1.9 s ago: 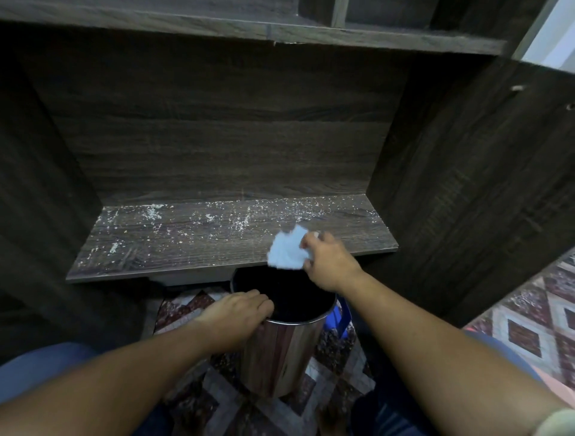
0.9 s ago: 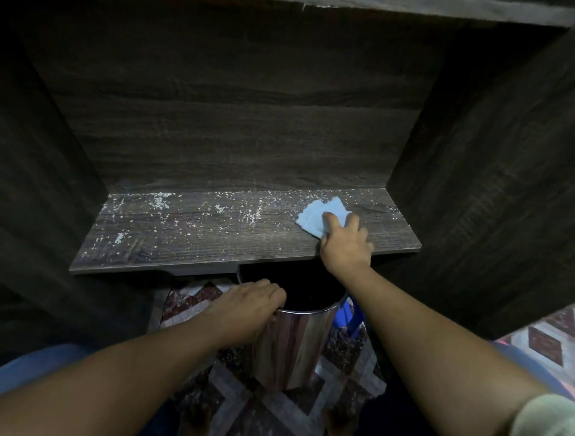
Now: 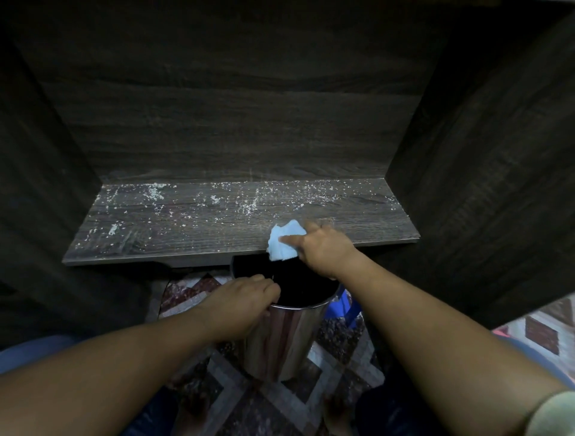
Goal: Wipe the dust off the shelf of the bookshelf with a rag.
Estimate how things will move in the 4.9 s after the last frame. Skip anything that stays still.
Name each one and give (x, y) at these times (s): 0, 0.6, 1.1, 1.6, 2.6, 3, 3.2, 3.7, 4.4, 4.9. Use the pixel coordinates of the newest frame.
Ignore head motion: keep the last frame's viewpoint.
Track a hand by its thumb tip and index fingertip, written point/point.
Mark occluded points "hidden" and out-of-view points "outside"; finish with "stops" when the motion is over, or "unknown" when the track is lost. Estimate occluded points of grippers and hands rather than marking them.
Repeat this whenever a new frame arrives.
light blue rag: (287, 240) (369, 212) (385, 183) (362, 199) (346, 192) (379, 190) (363, 191) (365, 191) (310, 219) (348, 210)
wood-patterned trash can: (283, 316) (318, 307) (337, 298) (327, 302) (318, 301) (317, 298) (317, 299) (314, 300) (304, 314) (301, 315)
left hand: (260, 314)/(267, 304) (303, 300)/(308, 291) (315, 308)/(323, 292) (307, 305)/(313, 294) (301, 304)/(304, 296) (300, 303)/(304, 293) (299, 306)/(303, 294) (293, 308)/(301, 293) (289, 300)/(296, 297) (286, 307)/(290, 301)
right hand: (297, 246)/(280, 233) (376, 213)/(380, 203) (388, 192)/(389, 176) (366, 217)/(370, 197) (360, 201)/(357, 186) (386, 209)/(384, 186) (367, 209)/(370, 188) (372, 208)/(377, 184) (327, 229)/(315, 207) (362, 221)/(363, 200)

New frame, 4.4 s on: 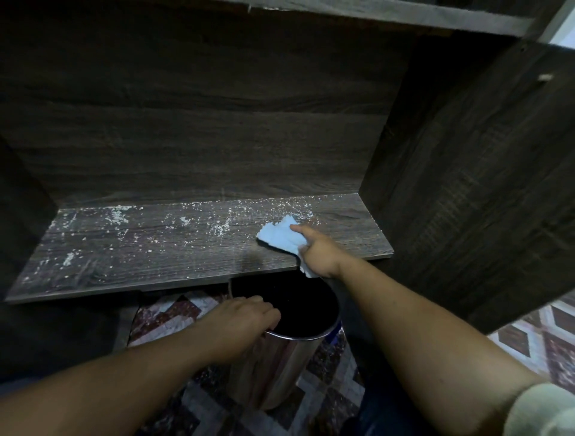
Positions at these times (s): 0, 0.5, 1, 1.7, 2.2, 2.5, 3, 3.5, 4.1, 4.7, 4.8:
light blue rag: (285, 238) (323, 228) (268, 250) (286, 236) (245, 262) (261, 266) (241, 267) (264, 261) (279, 220) (307, 186) (301, 196)
wood-patterned trash can: (279, 342) (275, 343) (273, 348) (257, 348) (259, 351) (254, 350) (256, 348) (257, 347) (263, 339) (279, 317) (278, 318)
left hand: (263, 327)/(271, 323) (260, 335)/(265, 328) (256, 336)/(262, 331) (239, 330)/(246, 328) (238, 332)/(248, 327) (235, 333)/(244, 327) (238, 331)/(246, 327) (235, 337)/(242, 331) (242, 335)/(248, 324) (265, 317)/(268, 306) (262, 321)/(267, 310)
right hand: (302, 248)/(290, 225) (337, 239)/(337, 217) (284, 255)/(271, 235) (302, 241)/(291, 222) (265, 263)/(248, 248) (275, 255)/(256, 254) (260, 263)/(242, 253) (282, 264)/(278, 249) (297, 233)/(293, 215) (324, 208)/(314, 180) (321, 215)/(309, 186)

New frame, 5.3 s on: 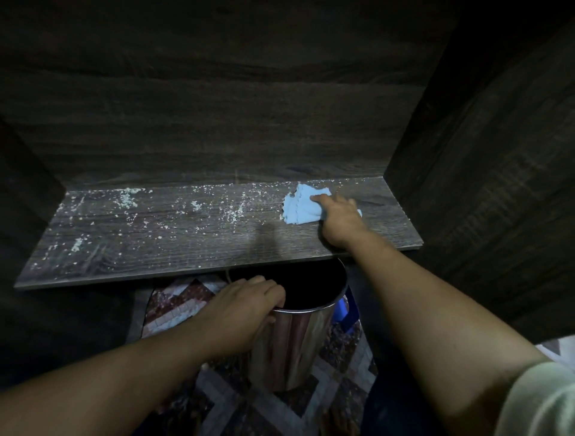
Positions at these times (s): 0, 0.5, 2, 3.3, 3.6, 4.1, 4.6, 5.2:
light blue rag: (307, 205) (300, 235) (277, 240) (284, 227) (311, 203) (382, 157) (360, 173) (329, 151)
wood-patterned trash can: (288, 322) (288, 330) (273, 337) (274, 339) (284, 331) (293, 311) (287, 309) (280, 312)
left hand: (270, 322)/(276, 312) (272, 319)/(278, 309) (259, 324)/(266, 314) (262, 325)/(269, 316) (274, 315)/(279, 305) (282, 300)/(285, 292) (277, 297)/(282, 289) (274, 290)/(280, 281)
right hand: (330, 220)/(314, 193) (324, 250)/(308, 224) (296, 254)/(281, 228) (303, 238)/(301, 220) (329, 226)/(325, 192) (388, 186)/(388, 164) (355, 192)/(365, 173) (333, 176)/(331, 155)

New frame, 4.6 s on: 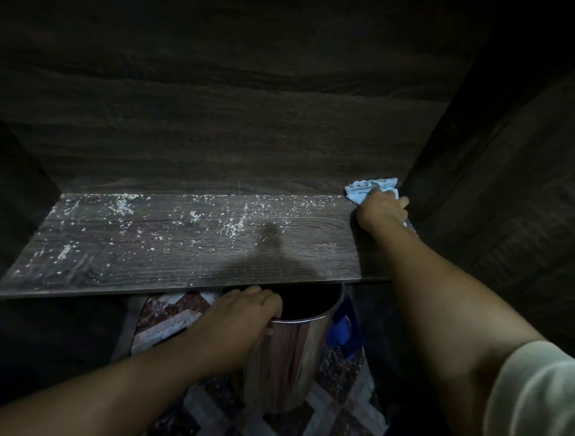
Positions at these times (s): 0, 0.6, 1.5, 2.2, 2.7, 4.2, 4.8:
light blue rag: (372, 191) (339, 166) (299, 200) (298, 237) (333, 217) (286, 266) (293, 250)
wood-patterned trash can: (283, 341) (275, 344) (276, 345) (265, 357) (265, 357) (259, 378) (257, 376)
left hand: (273, 326)/(279, 318) (270, 318)/(277, 308) (264, 338)/(271, 328) (266, 333)/(272, 320) (268, 331)/(274, 320) (253, 356)/(263, 343) (253, 352)/(262, 341)
right hand: (365, 211)/(377, 191) (343, 193)/(342, 170) (322, 205)/(302, 188) (322, 253)/(303, 230) (338, 230)/(344, 215) (305, 272)/(293, 251) (310, 267)/(300, 240)

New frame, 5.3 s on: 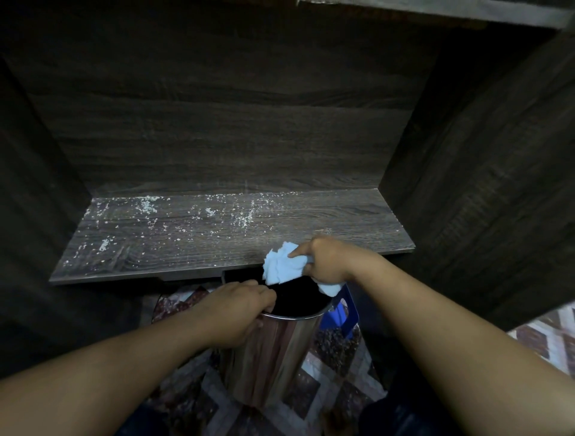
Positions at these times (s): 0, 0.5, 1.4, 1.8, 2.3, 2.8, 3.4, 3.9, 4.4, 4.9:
light blue rag: (287, 265) (325, 223) (284, 185) (274, 180) (271, 191) (276, 207) (280, 234) (280, 247) (293, 221) (281, 225)
wood-patterned trash can: (272, 332) (274, 329) (268, 322) (270, 313) (266, 317) (267, 322) (265, 326) (266, 330) (269, 328) (259, 329)
left hand: (268, 314)/(275, 303) (266, 315)/(273, 304) (268, 303)/(272, 292) (270, 296)/(274, 288) (264, 301)/(272, 292) (267, 303)/(272, 292) (262, 305)/(269, 296) (263, 310)/(271, 301) (267, 309)/(274, 299) (256, 312)/(263, 302)
right hand: (304, 264)/(287, 249) (332, 236)/(332, 219) (307, 198)/(292, 175) (291, 189)/(280, 173) (294, 202)/(282, 186) (296, 214)/(289, 205) (301, 243)/(293, 230) (303, 253)/(291, 239) (316, 227)/(309, 218) (293, 243)/(289, 222)

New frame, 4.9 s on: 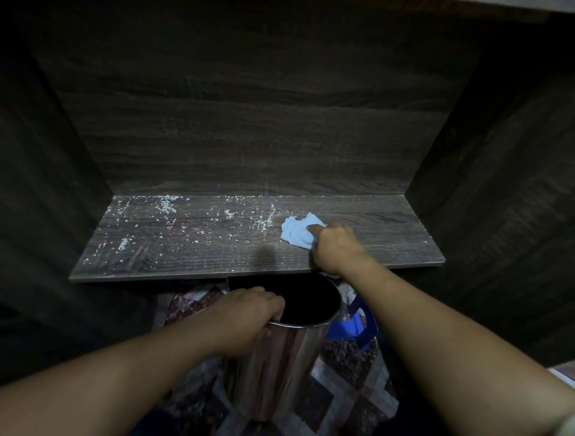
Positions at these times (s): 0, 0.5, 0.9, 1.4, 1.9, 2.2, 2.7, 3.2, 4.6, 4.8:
light blue rag: (302, 231) (288, 269) (326, 237) (330, 243) (327, 224) (331, 227) (412, 206) (360, 220) (377, 198) (347, 197)
wood-patterned trash can: (277, 342) (278, 347) (288, 343) (306, 342) (306, 340) (309, 338) (338, 333) (334, 328) (313, 324) (304, 327)
left hand: (274, 323)/(282, 313) (276, 328)/(281, 320) (284, 322)/(292, 314) (301, 319)/(310, 310) (300, 321)/(308, 311) (306, 320)/(313, 307) (338, 316)/(343, 305) (335, 312)/(341, 302) (308, 312)/(312, 304) (302, 313)/(306, 305)
right hand: (314, 251)/(310, 228) (314, 274)/(289, 255) (342, 246)/(340, 236) (346, 246)/(336, 233) (342, 240)/(343, 220) (352, 239)/(348, 223) (423, 232)/(411, 202) (372, 245)/(363, 215) (379, 220)/(383, 196) (345, 211)/(345, 195)

